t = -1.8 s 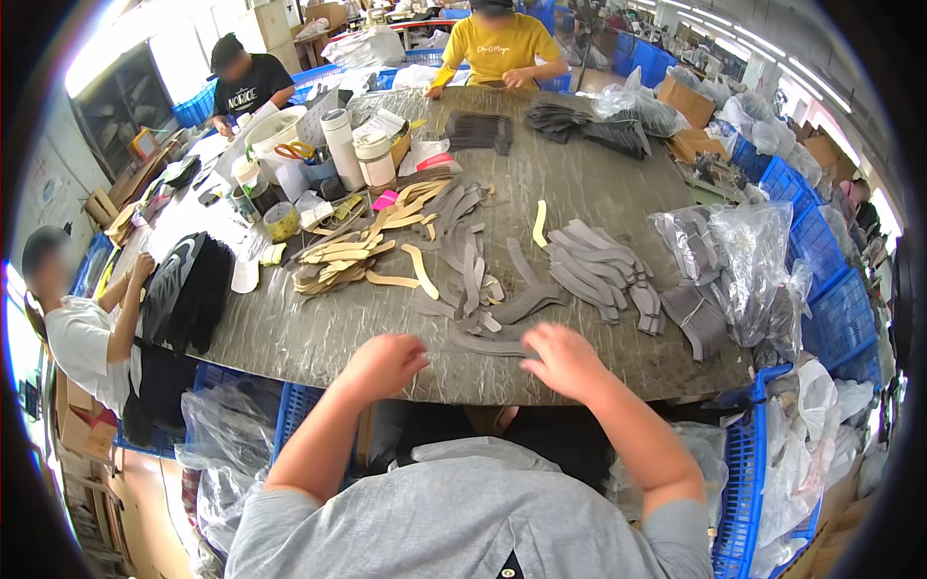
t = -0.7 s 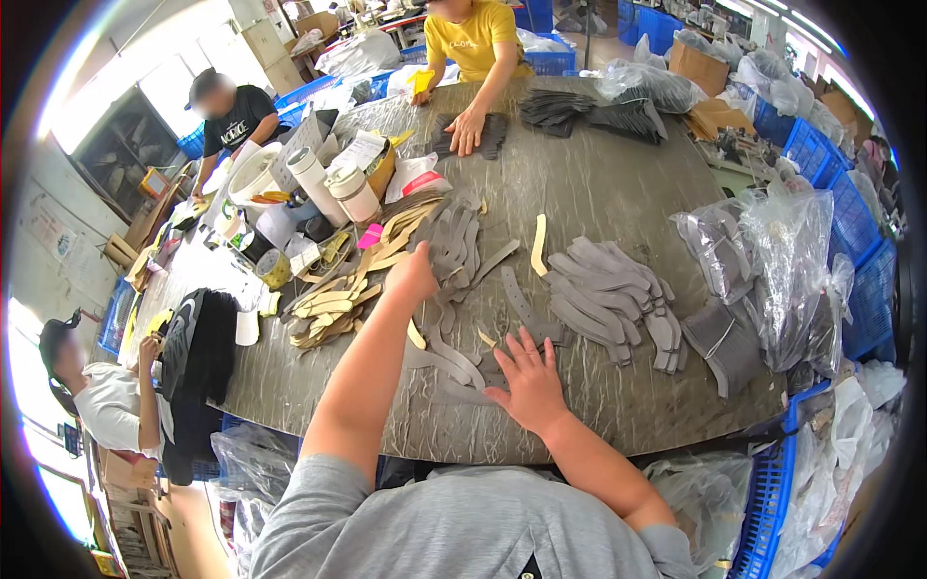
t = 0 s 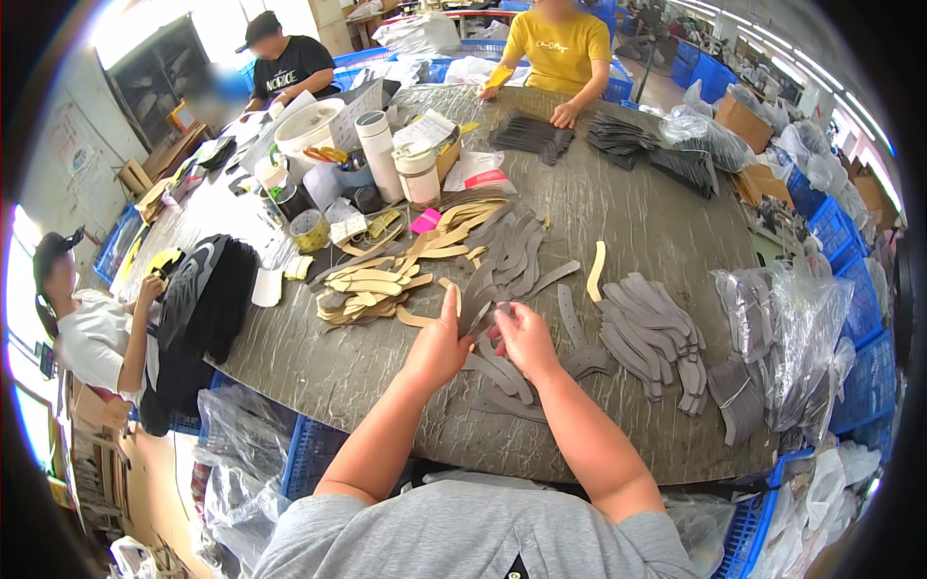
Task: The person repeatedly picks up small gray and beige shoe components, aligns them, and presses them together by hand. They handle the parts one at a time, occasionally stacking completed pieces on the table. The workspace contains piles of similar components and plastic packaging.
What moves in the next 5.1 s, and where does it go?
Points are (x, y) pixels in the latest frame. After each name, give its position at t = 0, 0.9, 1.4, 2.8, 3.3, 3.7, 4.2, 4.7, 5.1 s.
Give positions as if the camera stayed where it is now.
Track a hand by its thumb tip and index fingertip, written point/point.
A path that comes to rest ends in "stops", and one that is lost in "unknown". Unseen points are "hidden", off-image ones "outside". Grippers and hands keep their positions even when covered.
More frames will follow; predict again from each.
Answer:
bunch of gray strips with beige backing: (477, 307) (591, 338) (585, 373) (574, 378) (590, 396) (604, 392) (587, 357) (568, 365) (528, 388)
clear plastic bag: (695, 528) (695, 528) (678, 542) (798, 485) (804, 483) (801, 496) (822, 490) stops
left hand: (468, 341)/(449, 289) (588, 358)/(600, 362) (589, 366)/(596, 371) (581, 384)/(582, 388) (600, 395)/(601, 399) (613, 391)/(613, 397) (606, 383)/(599, 384) (563, 381)/(569, 389) (526, 396)/(529, 399)
right hand: (492, 311)/(496, 308) (601, 405)/(597, 400) (704, 544)/(717, 540) (765, 491)/(800, 485) (801, 483)/(819, 476) (806, 513)/(819, 504) (776, 489)/(778, 483) (611, 359)/(581, 362) (537, 378)/(525, 379)

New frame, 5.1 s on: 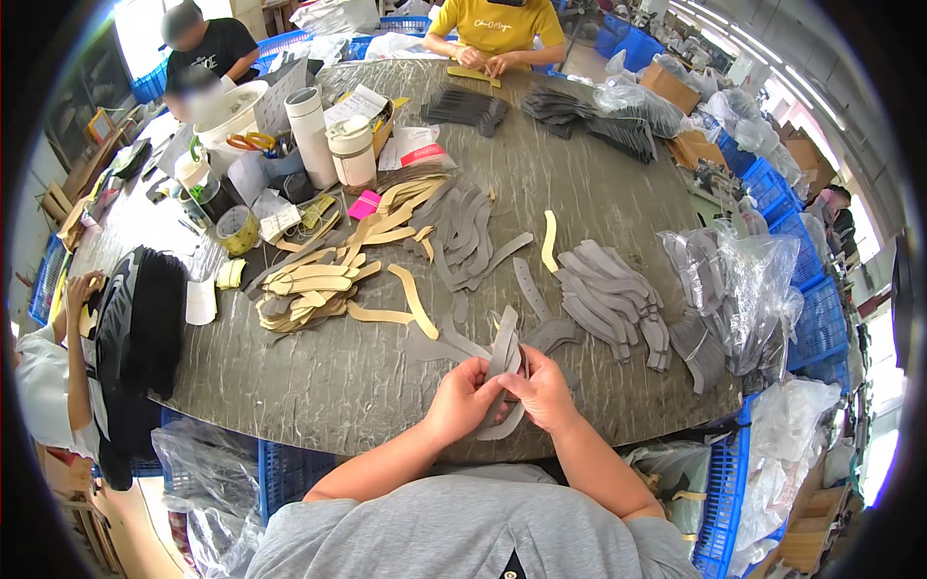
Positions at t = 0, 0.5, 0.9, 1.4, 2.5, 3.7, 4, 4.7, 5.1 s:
bunch of gray strips with beige backing: (504, 369) (505, 378) (503, 386) (541, 398) (548, 392) (546, 400) (553, 393) (543, 391) (537, 408)
curved beige-backed gray strip: (414, 301) (414, 301) (414, 301) (414, 301) (414, 301) (414, 301) (414, 301) (414, 301) (411, 282)
left hand: (502, 377)/(504, 380) (495, 387)/(494, 375) (474, 372)/(473, 373) (523, 391)/(520, 381) (535, 413)/(516, 406) (545, 425)/(541, 383) (546, 419)/(537, 389) (536, 407)/(534, 380) (411, 291)/(392, 278)
right hand: (516, 358)/(500, 360) (524, 349)/(502, 357) (519, 352)/(500, 356) (586, 363)/(551, 363) (594, 367)/(557, 359) (574, 362)/(568, 361) (584, 364)/(574, 356) (554, 365)/(527, 372) (550, 355)/(540, 369)

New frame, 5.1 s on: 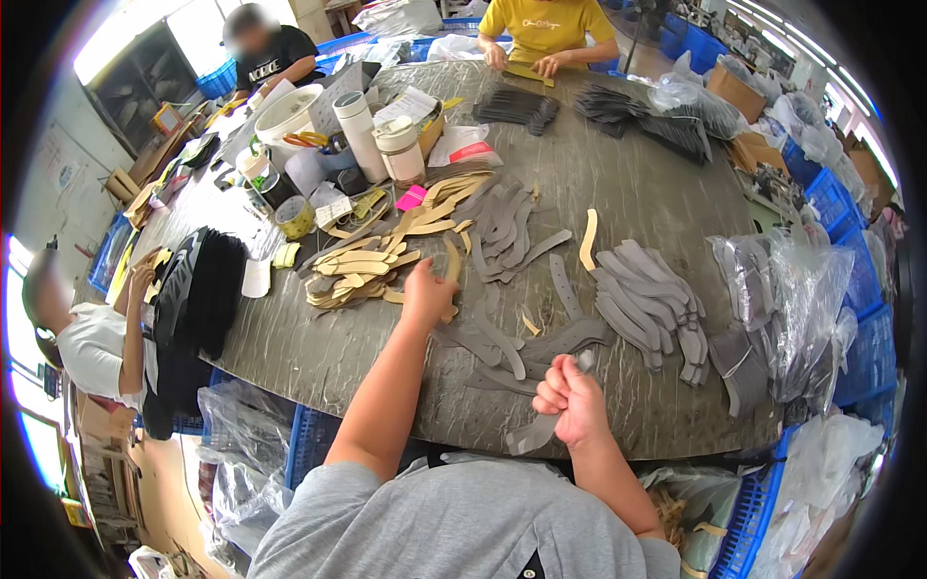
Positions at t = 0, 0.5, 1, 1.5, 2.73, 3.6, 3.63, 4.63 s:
bunch of gray strips with beige backing: (553, 407) (532, 404) (561, 406) (548, 407) (544, 395) (551, 401) (550, 400) (557, 405)
curved beige-backed gray strip: (452, 272) (522, 414) hidden hidden hidden hidden hidden hidden
curved beige-backed gray strip: (394, 297) (394, 297) (394, 297) (394, 297) (394, 297) hidden hidden (374, 256)
curved gray strips: (490, 339) (490, 339) (503, 351) (561, 375) (548, 382) hidden hidden hidden
left hand: (453, 281)/(437, 268) (532, 409)/(542, 398) (489, 338)/(500, 330) (530, 379)/(528, 380) (537, 387)/(533, 393) (508, 362)/(515, 348) (513, 366)/(520, 353) (374, 244)/(375, 242)
right hand: (574, 354)/(561, 367) (582, 362)/(530, 358) (594, 352)/(578, 372) (569, 366)/(558, 376) (547, 372)/(541, 375) (543, 369)/(540, 368) (544, 369)/(540, 365) (579, 362)/(565, 381)

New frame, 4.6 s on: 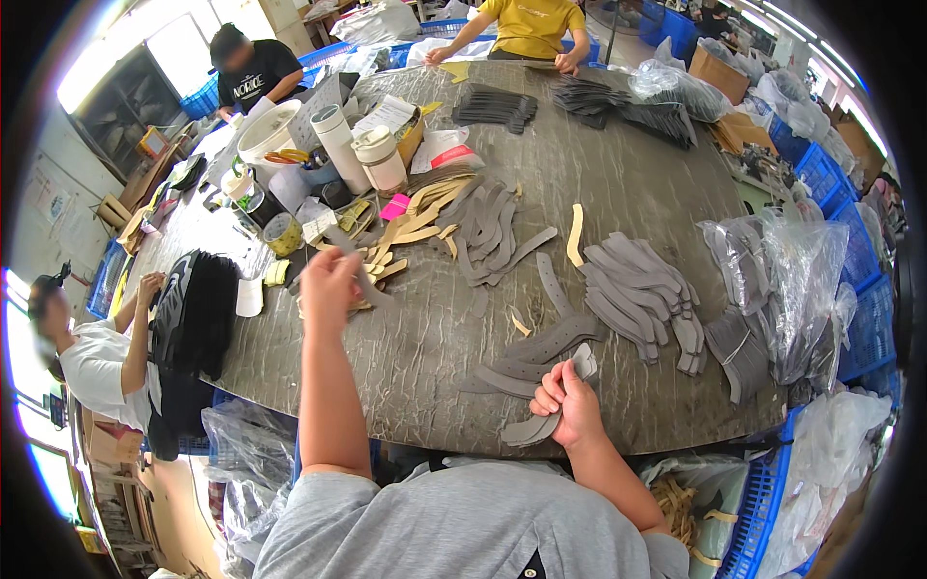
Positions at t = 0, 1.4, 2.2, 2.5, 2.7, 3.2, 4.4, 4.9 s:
bunch of gray strips with beige backing: (552, 404) (545, 403) (529, 426) (527, 379) (500, 387) (433, 406) (418, 408) (477, 387)
curved beige-backed gray strip: (575, 234) (575, 234) (575, 234) (575, 234) (575, 234) (575, 210) (450, 386) (556, 392)
left hand: (357, 258)/(358, 256) (517, 408)/(526, 390) (525, 429)/(530, 408) (527, 399)/(503, 357) (486, 332)/(475, 309) (427, 328)/(441, 343) (455, 352)/(456, 350) (548, 404)/(572, 385)
right hand: (571, 359)/(558, 379) (537, 378)/(533, 386) (540, 422)/(544, 416) (547, 401)/(551, 398) (499, 395)/(504, 388) (569, 225)/(583, 210) (655, 389)/(654, 387) (578, 402)/(572, 403)

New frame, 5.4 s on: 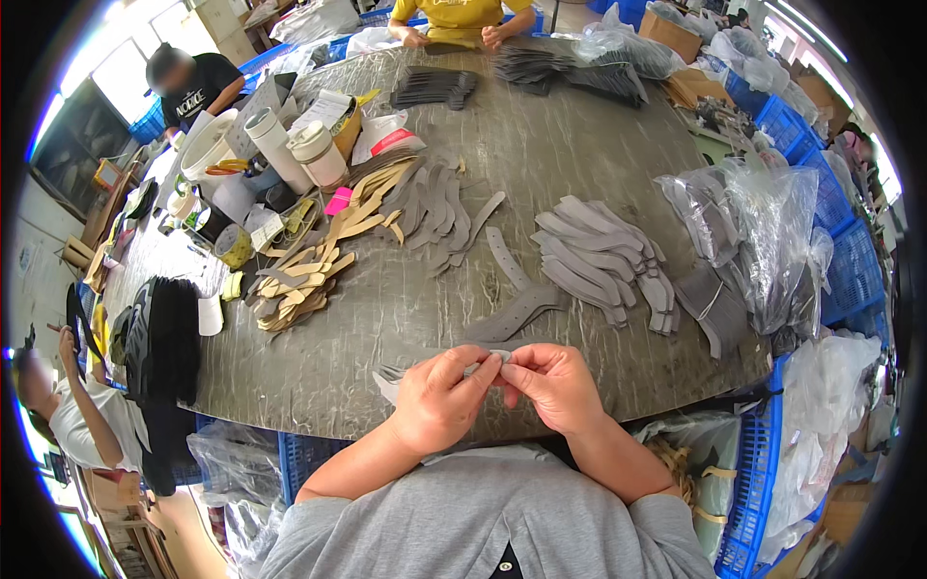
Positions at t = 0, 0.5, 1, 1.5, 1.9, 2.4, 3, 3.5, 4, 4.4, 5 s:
bunch of gray strips with beige backing: (398, 381) (398, 380) (397, 380) (397, 379) (379, 383) (396, 384) (398, 385) (414, 396) (390, 404) (367, 367) (407, 351)
curved beige-backed gray strip: (478, 363) (496, 372) (491, 380) (486, 386) (469, 389) (474, 390) (490, 381) (548, 416) (517, 408) (480, 367) (485, 384)
curved gray strip: hidden hidden hidden hidden hidden hidden hidden hidden hidden (424, 314) (463, 299)
beige backing paper: hidden hidden hidden (529, 385) (508, 403) (526, 401) (547, 399) (669, 437) hidden hidden hidden
left hand: (478, 383)/(496, 359) (492, 379)/(502, 370) (489, 395)/(508, 381) (461, 399)/(470, 395) (445, 397)/(451, 392) (470, 400)/(458, 391) (477, 400)/(464, 397) (484, 437)/(491, 425) (471, 411)/(471, 406) (384, 346)/(386, 347) (441, 365)/(421, 332)
right hand: (505, 366)/(496, 369) (510, 376)/(505, 378) (512, 383)/(513, 390) (560, 355)/(556, 361) (570, 353)/(574, 353) (487, 408)/(495, 396) (539, 364)/(541, 366) (685, 392)/(683, 393) (560, 446)/(571, 402) (517, 382)/(527, 362) (513, 390)/(523, 376)

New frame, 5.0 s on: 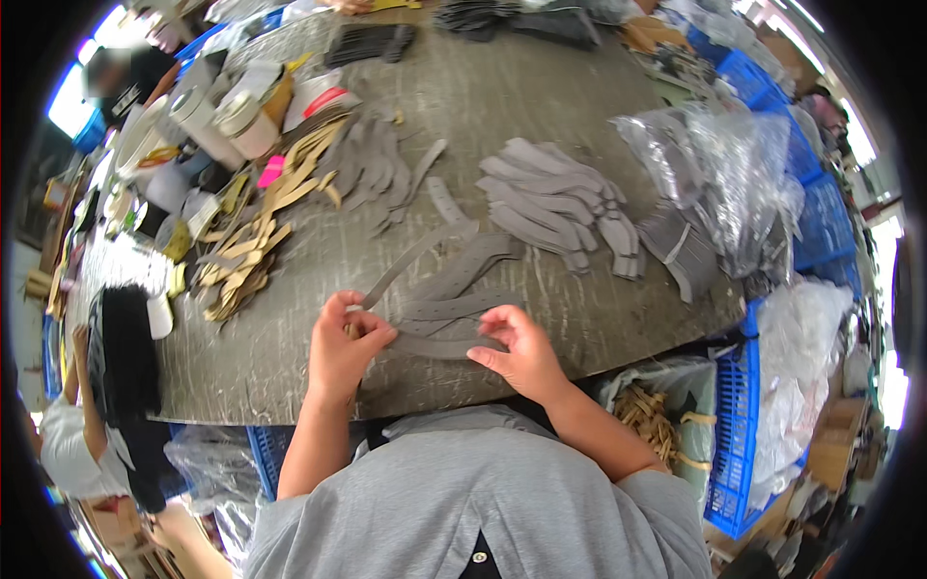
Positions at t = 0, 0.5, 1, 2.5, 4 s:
bunch of gray strips with beige backing: (355, 321) (353, 346) (316, 375) (353, 389) hidden
curved beige-backed gray strip: (442, 347) (545, 229) (537, 238) stops
perforated gray shoe piece: (439, 347) (545, 231) (537, 239) stops
perforated gray shoe piece: (456, 307) (456, 307) (444, 313) (437, 321) (437, 321)
curved gray strip: (408, 258) (428, 267) (350, 250) (448, 344) (436, 346)
left hand: (392, 332)/(368, 299) (366, 308)/(368, 304) (315, 315)/(312, 309) (396, 346)/(392, 347) (396, 345)/(391, 343)
right hand: (473, 351)/(482, 334) (565, 236)/(571, 228) (488, 320)/(495, 297) (500, 337)/(510, 328) (490, 362)/(455, 348)

